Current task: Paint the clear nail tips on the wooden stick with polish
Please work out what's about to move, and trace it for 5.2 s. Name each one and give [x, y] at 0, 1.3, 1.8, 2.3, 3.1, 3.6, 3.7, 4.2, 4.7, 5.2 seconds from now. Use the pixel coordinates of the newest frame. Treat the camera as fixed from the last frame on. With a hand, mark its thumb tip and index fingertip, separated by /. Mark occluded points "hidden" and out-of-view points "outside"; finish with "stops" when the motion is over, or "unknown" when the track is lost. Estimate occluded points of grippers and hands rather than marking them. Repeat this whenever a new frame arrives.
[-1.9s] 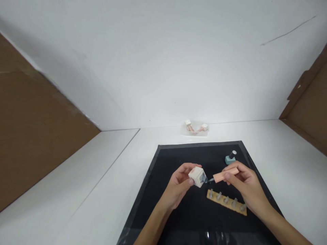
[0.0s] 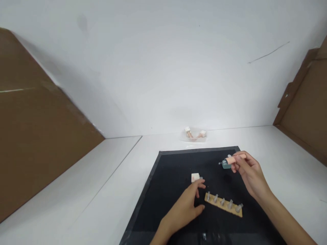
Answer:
polish brush with peach handle: [235, 159] [223, 163] [227, 164] [217, 174] [218, 173] [216, 173] [219, 171] [216, 176] [219, 171] [217, 177]
wooden stick with clear nail tips: [223, 204] [217, 186] [211, 194] [210, 192] [211, 196] [210, 197] [210, 197] [209, 193] [209, 192] [211, 194]
left hand: [199, 208]/[205, 182] [209, 183]/[209, 180] [201, 182]/[201, 187] [201, 179]/[201, 185] [200, 181]/[201, 186] [201, 180]/[201, 187] [201, 181]/[201, 187] [201, 179]/[201, 185] [203, 180]/[201, 185] [204, 190]/[203, 190]
right hand: [236, 155]/[235, 158] [225, 158]/[227, 170] [225, 164]/[225, 162] [215, 171]/[216, 176] [217, 171]/[218, 174] [213, 170]/[216, 176] [215, 169]/[218, 174] [214, 174]/[215, 177] [216, 171]/[216, 174] [214, 175]/[217, 178]

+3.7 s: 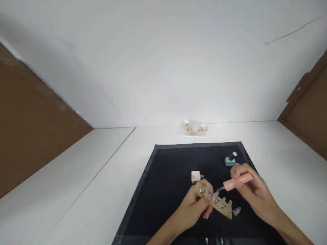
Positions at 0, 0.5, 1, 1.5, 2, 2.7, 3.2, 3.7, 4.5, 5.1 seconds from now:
polish brush with peach handle: [237, 182] [233, 187] [235, 180] [233, 188] [236, 191] [235, 190] [240, 188] [240, 194] [235, 193] [241, 188]
wooden stick with clear nail tips: [216, 201] [215, 197] [213, 196] [215, 197] [215, 199] [217, 207] [218, 211] [219, 212] [220, 216] [219, 218]
left hand: [214, 194]/[210, 197] [213, 191]/[209, 193] [214, 190]/[209, 193] [213, 199]/[212, 200] [212, 205]/[214, 202] [214, 197]/[211, 201] [217, 195]/[212, 200] [217, 194]/[213, 199] [218, 192]/[212, 198] [216, 195]/[211, 200]
right hand: [233, 179]/[235, 185] [229, 184]/[230, 187] [231, 179]/[232, 183] [229, 184]/[233, 189] [230, 185]/[235, 191] [232, 186]/[234, 189] [234, 187]/[238, 193] [234, 192]/[237, 195] [233, 193]/[236, 199] [236, 187]/[239, 191]

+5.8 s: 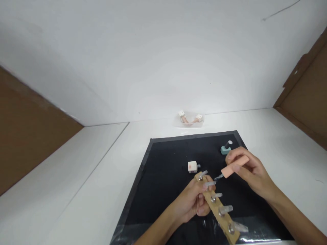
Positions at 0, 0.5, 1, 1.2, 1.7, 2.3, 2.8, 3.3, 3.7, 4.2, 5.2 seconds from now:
polish brush with peach handle: [234, 167] [227, 170] [229, 173] [229, 173] [230, 175] [231, 177] [232, 177] [232, 178] [232, 177] [231, 175] [229, 174]
wooden stick with clear nail tips: [216, 205] [216, 205] [215, 204] [215, 204] [215, 204] [215, 203] [215, 203] [216, 203] [216, 203] [215, 202] [215, 193]
right hand: [234, 164]/[231, 164] [228, 169]/[226, 170] [230, 177]/[231, 178] [226, 177]/[231, 180] [226, 177]/[233, 179] [229, 180]/[237, 187] [226, 178]/[234, 185] [229, 183]/[233, 182] [228, 183]/[235, 184] [227, 177]/[235, 180] [222, 169]/[227, 176]

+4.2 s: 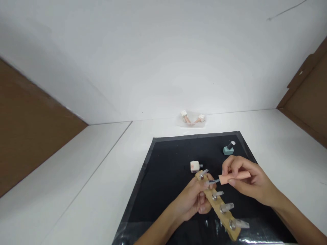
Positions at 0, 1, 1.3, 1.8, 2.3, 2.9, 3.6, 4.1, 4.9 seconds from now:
polish brush with peach handle: [234, 177] [232, 176] [232, 176] [237, 169] [237, 173] [236, 175] [240, 172] [237, 176] [237, 175]
wooden stick with clear nail tips: [217, 203] [217, 194] [218, 195] [213, 190] [213, 187] [214, 186] [215, 188] stops
left hand: [214, 182]/[208, 186] [216, 182]/[211, 186] [216, 184]/[211, 188] [213, 183]/[209, 187] [214, 186]/[210, 189] [213, 185]/[210, 188] [212, 193]/[213, 192] [211, 195]/[213, 194] [214, 193]/[212, 192]
right hand: [229, 179]/[238, 182] [224, 171]/[230, 178] [226, 170]/[231, 177] [233, 169]/[235, 167] [233, 172]/[237, 176] [231, 172]/[236, 177] [234, 169]/[239, 174] [230, 169]/[238, 176] [232, 170]/[239, 176]

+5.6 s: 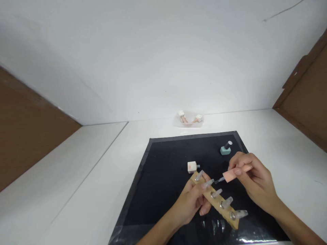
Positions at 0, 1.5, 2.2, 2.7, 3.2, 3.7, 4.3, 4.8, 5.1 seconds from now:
polish brush with peach handle: [237, 171] [241, 161] [233, 160] [227, 158] [223, 156] [224, 163] [219, 167] [221, 164] [225, 158]
wooden stick with clear nail tips: [214, 197] [226, 211] [221, 202] [222, 205] stops
left hand: [208, 181]/[205, 186] [225, 195]/[220, 194] [209, 194]/[208, 185] [189, 178]/[192, 161] [195, 166]/[189, 154] [193, 161]/[192, 153] [193, 162]/[192, 153] [192, 162]/[192, 153] [193, 163]/[189, 153]
right hand: [233, 167]/[237, 174] [238, 153]/[243, 164] [228, 154]/[235, 161] [224, 153]/[229, 159] [223, 157]/[223, 154] [225, 164]/[223, 164] [222, 169]/[216, 172] [222, 164]/[220, 165] [225, 159]/[225, 158]

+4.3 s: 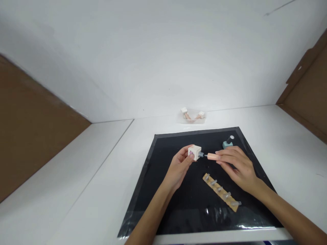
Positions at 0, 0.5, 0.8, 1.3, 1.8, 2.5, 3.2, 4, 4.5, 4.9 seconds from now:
white square nail polish bottle: [195, 152] [194, 152] [193, 153] [198, 160] stops
polish brush with peach handle: [218, 157] [220, 155] [224, 150] [226, 147] [228, 147] [235, 138] [229, 145] [225, 151] [233, 159] [227, 164]
wooden stick with clear nail tips: [221, 192] [221, 192] [221, 192] [221, 192] [221, 192] [221, 191] [216, 169] [204, 178] [197, 175] [199, 177]
left hand: [195, 153]/[194, 146] [194, 153]/[194, 146] [195, 154]/[191, 146] [197, 166]/[198, 158] [197, 178]/[204, 153] [205, 190]/[212, 170] [201, 175]/[193, 156] [220, 180]/[214, 178] [214, 172]/[207, 173] [217, 174]/[209, 175]
right hand: [221, 159]/[215, 162] [221, 155]/[219, 156] [224, 151]/[224, 150] [226, 148]/[226, 147] [228, 147]/[229, 145] [233, 139]/[233, 139] [228, 143]/[228, 146] [222, 149]/[222, 151] [228, 156]/[231, 162] [218, 159]/[227, 170]

